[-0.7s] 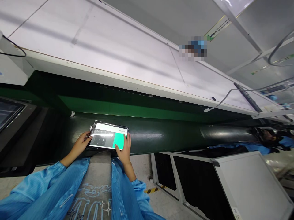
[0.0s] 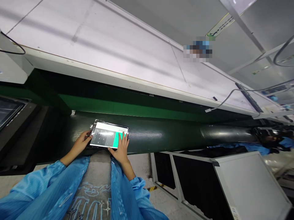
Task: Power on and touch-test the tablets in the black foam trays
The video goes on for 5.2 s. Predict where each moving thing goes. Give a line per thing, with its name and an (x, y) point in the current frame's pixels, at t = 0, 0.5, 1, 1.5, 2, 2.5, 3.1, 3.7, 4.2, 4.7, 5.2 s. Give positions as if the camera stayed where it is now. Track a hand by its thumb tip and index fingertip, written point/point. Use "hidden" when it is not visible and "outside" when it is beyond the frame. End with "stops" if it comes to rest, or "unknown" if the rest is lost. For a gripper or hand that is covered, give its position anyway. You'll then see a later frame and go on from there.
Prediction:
right hand: (110, 147)/(119, 133) (115, 145)/(114, 140) (124, 143)/(128, 138) (125, 141)/(127, 138) (126, 139)/(127, 137) (124, 141)/(127, 136) (122, 140)/(128, 134) (130, 133)/(134, 129) (128, 127)/(128, 125) (112, 149)/(109, 145) (127, 137)/(131, 131)

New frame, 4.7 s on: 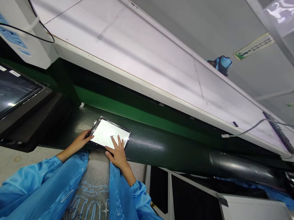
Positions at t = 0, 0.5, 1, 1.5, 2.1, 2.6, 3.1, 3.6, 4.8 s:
left hand: (94, 135)/(93, 131) (94, 136)/(93, 131) (99, 146)/(105, 142) (91, 134)/(92, 130) (93, 136)/(92, 132) (93, 134)/(92, 132) (92, 135)/(93, 134) (92, 133)/(93, 132) (112, 141)/(117, 135)
right hand: (109, 151)/(107, 146) (127, 141)/(132, 137) (126, 142)/(130, 138) (128, 142)/(128, 139) (127, 141)/(128, 139) (129, 142)/(128, 139) (130, 142)/(128, 139) (130, 141)/(129, 137) (130, 141)/(130, 137)

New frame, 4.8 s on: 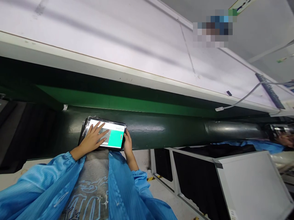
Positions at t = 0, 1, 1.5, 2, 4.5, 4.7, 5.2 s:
tablet with blue swirl wallpaper: (106, 134) (104, 133) (100, 135) (121, 135) (154, 97) stops
left hand: (105, 139)/(109, 131) (83, 134)/(84, 131) (84, 133)/(85, 132) (104, 138)/(100, 127) (87, 131)/(87, 130) (87, 133)/(86, 131) (90, 127)/(88, 122)

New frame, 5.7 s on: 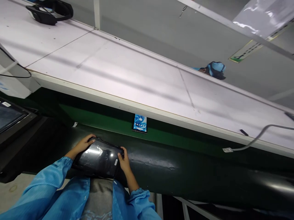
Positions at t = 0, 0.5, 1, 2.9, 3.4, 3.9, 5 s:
tablet with white setup screen, later blue wallpaper: (99, 158) (97, 158) (98, 158) (104, 156) (103, 157) (103, 157) (130, 157)
left hand: (95, 139)/(96, 138) (95, 141)/(96, 138) (74, 159)/(76, 158) (90, 158)/(87, 145) (87, 159)/(83, 147) (79, 157)/(80, 151) (89, 143)/(90, 140)
right hand: (119, 154)/(121, 147) (119, 155)/(121, 148) (117, 160)/(117, 158) (119, 155)/(121, 154) (109, 169)/(127, 153) (124, 157)/(120, 158) unknown

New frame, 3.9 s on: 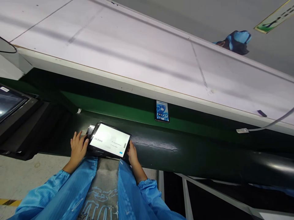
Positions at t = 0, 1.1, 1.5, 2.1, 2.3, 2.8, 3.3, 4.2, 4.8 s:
tablet with white setup screen, later blue wallpaper: (110, 141) (137, 140) (145, 140) stops
tablet with colorful lock screen: hidden (103, 141) (103, 141) (101, 143) (103, 143) (105, 141) (110, 140) (141, 108) (141, 108)
left hand: (87, 140)/(88, 136) (96, 128)/(96, 125) (96, 128)/(96, 126) (84, 138)/(85, 139) (85, 141)/(86, 140) (86, 137)/(88, 134) (91, 134)/(93, 131) (92, 133)/(91, 133) (102, 129)/(102, 126)

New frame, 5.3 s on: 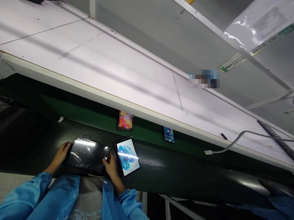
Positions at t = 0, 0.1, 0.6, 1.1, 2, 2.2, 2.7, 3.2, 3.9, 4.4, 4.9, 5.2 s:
black tablet with dark screen: (87, 156) (88, 156) (87, 155) (85, 154) (68, 166) (66, 169) (63, 166) (64, 167) (63, 170) (62, 172) (63, 170) (73, 159)
left hand: (71, 143)/(72, 142) (69, 149)/(70, 148) (74, 144)/(74, 139) (77, 141)/(79, 136) (84, 118)/(90, 118) (83, 119)/(90, 119) (82, 119)/(90, 118) (82, 121)/(88, 121) (82, 123)/(89, 122) (84, 126)/(91, 126) (83, 126)/(89, 125) (85, 124)/(90, 124)
right hand: (104, 160)/(108, 153) (103, 160)/(107, 155) (102, 159)/(106, 157) (102, 161)/(105, 158) (90, 190)/(88, 183) (88, 195)/(86, 189) (85, 201)/(89, 181) (86, 203)/(88, 186) (85, 208)/(85, 200) (85, 211)/(83, 201) (84, 203)/(84, 195) (96, 179)/(95, 175)

